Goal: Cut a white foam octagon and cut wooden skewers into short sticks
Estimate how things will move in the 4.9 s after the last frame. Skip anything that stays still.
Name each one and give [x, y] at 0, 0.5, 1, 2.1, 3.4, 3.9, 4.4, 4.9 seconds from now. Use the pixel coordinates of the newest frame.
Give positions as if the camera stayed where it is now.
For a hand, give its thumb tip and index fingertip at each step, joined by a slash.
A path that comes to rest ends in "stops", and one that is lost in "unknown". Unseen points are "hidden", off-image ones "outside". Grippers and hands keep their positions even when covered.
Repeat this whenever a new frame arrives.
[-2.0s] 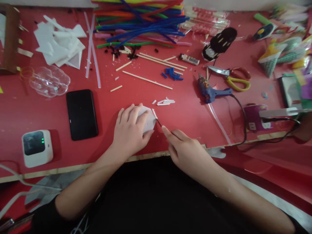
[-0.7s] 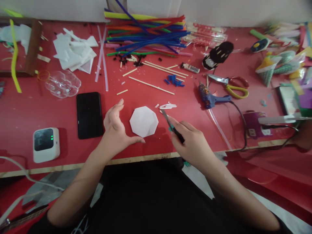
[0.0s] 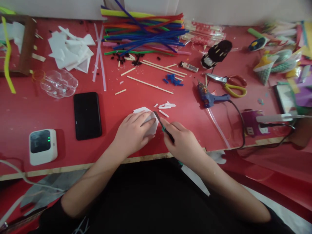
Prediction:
black and green utility knife: [166, 131] [165, 131] [165, 131] [165, 131] [168, 137] [177, 140] [178, 132] [178, 133]
left hand: [152, 135]/[155, 120] [151, 134]/[155, 120] [151, 133]/[155, 118] [151, 132]/[154, 117] [153, 132]/[154, 116] [150, 134]/[155, 117] [157, 129]/[156, 114] [152, 120]/[159, 102]
right hand: [167, 133]/[160, 119] [167, 133]/[160, 120] [167, 133]/[159, 120] [167, 133]/[159, 119] [172, 142]/[162, 127] [179, 144]/[170, 129] [178, 134]/[170, 121] [179, 134]/[170, 122]

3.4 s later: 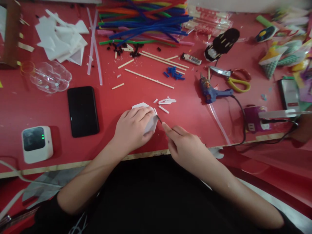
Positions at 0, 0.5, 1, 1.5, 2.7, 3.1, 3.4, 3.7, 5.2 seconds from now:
black and green utility knife: [168, 133] [177, 137] [178, 129] [178, 130] [165, 125] [165, 126] [164, 125] [163, 126] [168, 134]
left hand: [153, 128]/[154, 112] [149, 130]/[154, 113] [156, 126]/[155, 110] [152, 116]/[159, 97] [151, 126]/[148, 110] stops
right hand: [172, 139]/[162, 123] [180, 141]/[171, 125] [178, 131]/[170, 117] [180, 131]/[170, 118] [165, 126]/[157, 112] [165, 127]/[157, 114] [165, 126]/[157, 113] [163, 126]/[156, 112] [171, 137]/[161, 121]

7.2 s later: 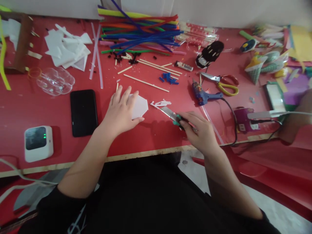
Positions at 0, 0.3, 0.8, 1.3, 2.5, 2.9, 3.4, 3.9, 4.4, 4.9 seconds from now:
white foam octagon: [136, 107] [132, 104] [129, 100] [142, 108] [132, 108] [133, 106] [136, 112] [130, 119] [130, 113] [141, 124]
black and green utility knife: [178, 121] [164, 137] [167, 114] [168, 112] [168, 112] [168, 112] [168, 112] [168, 112] [168, 114] [165, 123]
small white foam strip: [211, 133] [211, 133] [211, 133] [211, 133] [211, 133] [211, 131] [181, 105] hidden hidden hidden
left hand: [141, 118]/[137, 93] [140, 114]/[130, 92] [141, 110]/[126, 85] [157, 125]/[134, 89] [130, 107]/[124, 97] [130, 106]/[124, 97] [129, 110]/[128, 100] [128, 116]/[123, 101] [134, 123]/[125, 101] [150, 137]/[143, 119]
right hand: [181, 122]/[173, 116] [172, 135]/[162, 132] [171, 114]/[165, 112] [154, 119]/[153, 123] [171, 103]/[165, 103] [210, 129]/[211, 129] [182, 106]/[179, 103] [181, 106]/[179, 102] [170, 121]/[170, 114] [166, 126]/[161, 112]

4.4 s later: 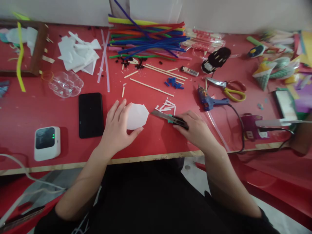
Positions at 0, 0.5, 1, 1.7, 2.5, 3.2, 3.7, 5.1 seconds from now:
white foam octagon: [135, 116] [145, 128] [145, 128] [146, 128] [146, 127] [146, 127] [145, 127] [140, 123]
black and green utility knife: [174, 120] [172, 129] [167, 131] [167, 130] [165, 126] [166, 129] [169, 135] [168, 116]
left hand: [139, 127]/[131, 105] [154, 141]/[148, 123] [152, 135]/[153, 123] [152, 135]/[155, 121] [151, 134]/[154, 122] [150, 133]/[153, 120] [151, 133]/[153, 119] [142, 140]/[138, 106]
right hand: [175, 126]/[175, 119] [170, 131]/[166, 116] [169, 133]/[159, 121] [170, 133]/[159, 122] [168, 132]/[156, 121] [172, 137]/[160, 124] [175, 141]/[163, 129] [165, 113]/[167, 110]

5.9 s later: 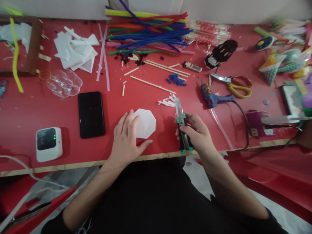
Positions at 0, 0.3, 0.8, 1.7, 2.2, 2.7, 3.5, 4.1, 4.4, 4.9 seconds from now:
black and green utility knife: [182, 126] [173, 128] [167, 129] [166, 131] [165, 131] [172, 124] [166, 128] stops
left hand: [152, 140]/[139, 116] [151, 140]/[146, 122] [149, 138]/[151, 120] stops
right hand: [179, 126]/[181, 115] [173, 132]/[167, 117] [169, 133]/[158, 120] [168, 135]/[157, 122] [167, 134]/[156, 120] [174, 128]/[166, 114] [169, 132]/[157, 119] stops

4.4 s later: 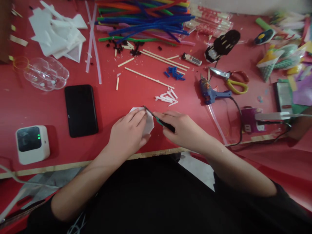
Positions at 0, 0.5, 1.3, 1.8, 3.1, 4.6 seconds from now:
white foam octagon: [140, 121] [141, 122] [140, 122] [134, 119] [138, 121] [138, 120]
black and green utility knife: [163, 123] [163, 124] [169, 133] [179, 128] [161, 128] [162, 130]
left hand: [145, 132]/[147, 116] [146, 132]/[147, 115] [146, 132]/[147, 114] [133, 132]/[145, 116] [143, 132]/[147, 116] [146, 129]/[147, 115]
right hand: [166, 127]/[152, 115] [167, 128]/[151, 116] [173, 137]/[160, 123] [181, 133]/[173, 118] [165, 133]/[155, 118] [164, 136]/[154, 119]

